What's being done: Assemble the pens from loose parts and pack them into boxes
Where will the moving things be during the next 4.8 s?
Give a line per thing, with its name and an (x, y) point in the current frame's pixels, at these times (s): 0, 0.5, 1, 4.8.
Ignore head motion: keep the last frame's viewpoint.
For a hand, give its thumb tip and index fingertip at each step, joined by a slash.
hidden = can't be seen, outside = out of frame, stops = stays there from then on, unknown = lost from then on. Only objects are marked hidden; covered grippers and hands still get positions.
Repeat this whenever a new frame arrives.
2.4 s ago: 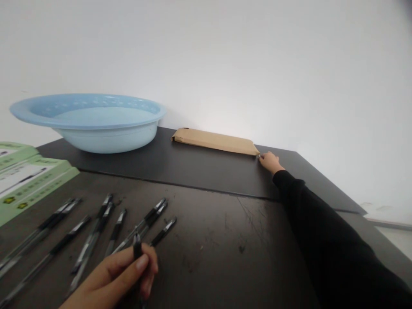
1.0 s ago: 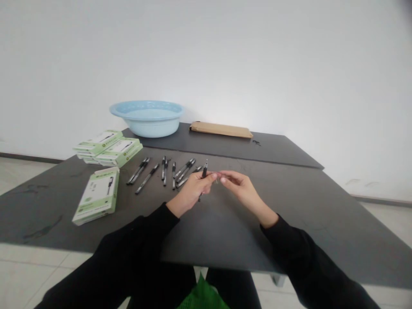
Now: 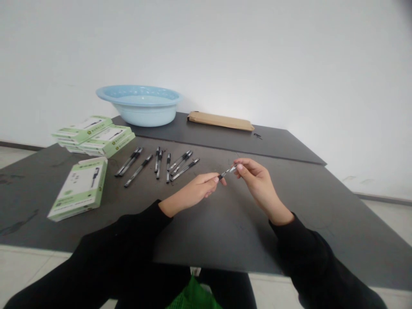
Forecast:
black gel pen: (216, 180) (217, 181) (217, 182) (241, 173)
right hand: (237, 166)/(234, 164) (234, 168)/(231, 166) (239, 165)/(237, 163) (259, 139)/(259, 137)

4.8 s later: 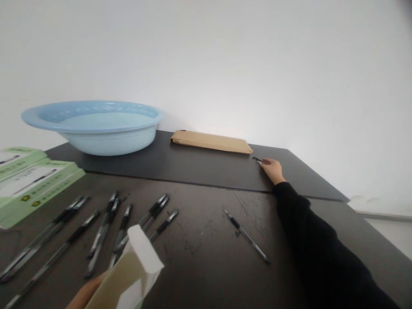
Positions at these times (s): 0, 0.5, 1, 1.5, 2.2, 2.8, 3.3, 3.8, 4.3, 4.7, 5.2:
bunch of black gel pens: (49, 245) (49, 245) (49, 245) (49, 245) (49, 245) (49, 245) (49, 245) (74, 228) (100, 211) hidden hidden
right hand: (262, 164)/(262, 161) (270, 159)/(266, 156) unknown

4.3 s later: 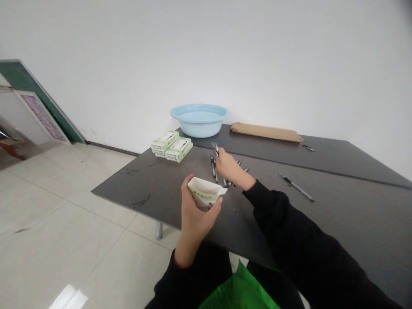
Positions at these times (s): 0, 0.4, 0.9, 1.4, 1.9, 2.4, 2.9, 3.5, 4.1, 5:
green and white pen box: (205, 194) (233, 197) (244, 199) (241, 202) (214, 193) (212, 193) (221, 193) (232, 193) (239, 197) (238, 199)
bunch of black gel pens: (218, 154) (301, 145) (268, 159) (251, 187) hidden hidden hidden hidden hidden hidden
bunch of black gel pens: (240, 168) (240, 168) (240, 168) (240, 168) (240, 168) (234, 180) (257, 190) (256, 180) (316, 159) (242, 189)
left hand: (217, 198)/(193, 176) (247, 200)/(220, 180) (258, 205)/(231, 182) (256, 206)/(228, 180) (228, 196)/(203, 177) (224, 197)/(201, 176) (233, 196)/(209, 174) (244, 197)/(220, 175) (252, 203)/(228, 179) (251, 204)/(229, 179)
right hand: (219, 158)/(216, 155) (286, 138)/(284, 124) (256, 157)/(252, 144) (243, 179)/(241, 155) (248, 163)/(241, 160) (232, 173)/(229, 166) (259, 176)/(257, 164) (263, 187)/(261, 185) (301, 157)/(303, 153) (246, 187)/(244, 167)

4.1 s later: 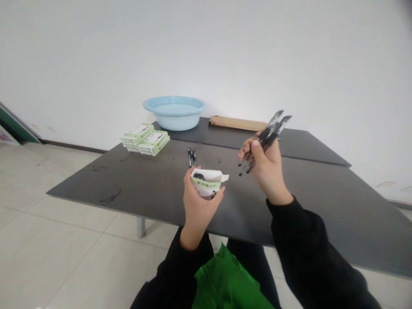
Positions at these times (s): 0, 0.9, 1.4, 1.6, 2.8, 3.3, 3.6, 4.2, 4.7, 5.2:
green and white pen box: (207, 184) (206, 185) (178, 184) (166, 187) (199, 178) (203, 182) stops
bunch of black gel pens: (263, 142) (202, 174) hidden hidden hidden hidden hidden hidden hidden hidden
bunch of black gel pens: (192, 157) (192, 157) (192, 157) (192, 164) (237, 171) (255, 108) (209, 141) (197, 167) hidden hidden
left hand: (219, 188)/(196, 168) (218, 189)/(197, 167) (192, 185)/(166, 169) (181, 186)/(151, 170) (208, 184)/(193, 166) (215, 189)/(190, 166) (215, 190)/(189, 166) (214, 189)/(188, 164) (216, 190)/(193, 162) (219, 189)/(186, 164)
right hand: (252, 142)/(255, 139) (206, 171)/(207, 154) (206, 153)/(200, 154) (190, 152)/(199, 154) (234, 164)/(234, 164) (243, 107)/(234, 98) (200, 146)/(199, 141) (201, 168)/(196, 151) (209, 170)/(199, 169) (212, 176)/(202, 181)

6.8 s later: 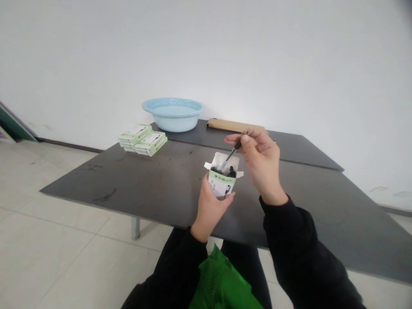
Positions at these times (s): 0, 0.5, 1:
right hand: (248, 135)/(242, 133) (223, 170)/(222, 167) (231, 169)/(227, 170)

